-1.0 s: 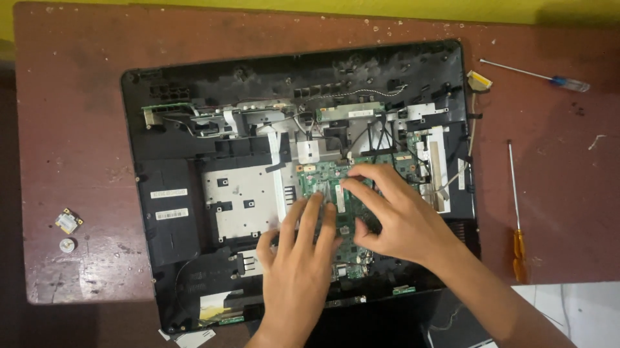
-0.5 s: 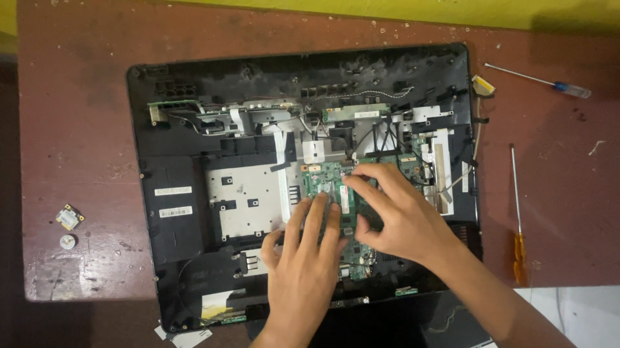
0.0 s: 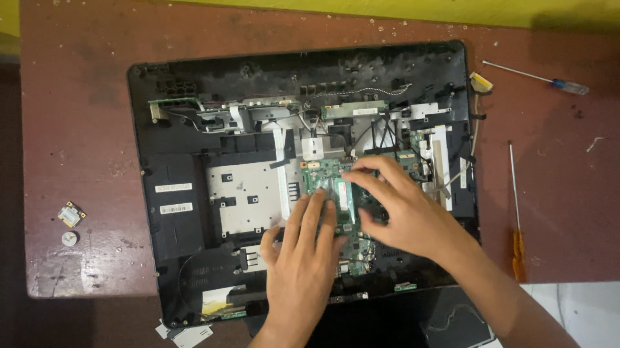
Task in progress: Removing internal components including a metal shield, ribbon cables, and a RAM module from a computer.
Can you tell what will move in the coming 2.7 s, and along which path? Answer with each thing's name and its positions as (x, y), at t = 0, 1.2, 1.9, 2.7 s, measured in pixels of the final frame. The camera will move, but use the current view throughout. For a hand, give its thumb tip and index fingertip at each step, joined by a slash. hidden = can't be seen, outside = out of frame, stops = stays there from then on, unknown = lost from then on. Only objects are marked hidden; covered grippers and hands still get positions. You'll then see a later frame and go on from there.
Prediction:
green RAM module: (350, 200) (345, 193) (386, 189) (58, 214)
left hand: (342, 236)/(330, 206) (337, 236)/(325, 207) (331, 260)/(322, 234) (104, 292)/(108, 272)
right hand: (358, 210)/(343, 180) (343, 200)/(350, 178) (392, 192)/(393, 163) (67, 211)/(40, 188)

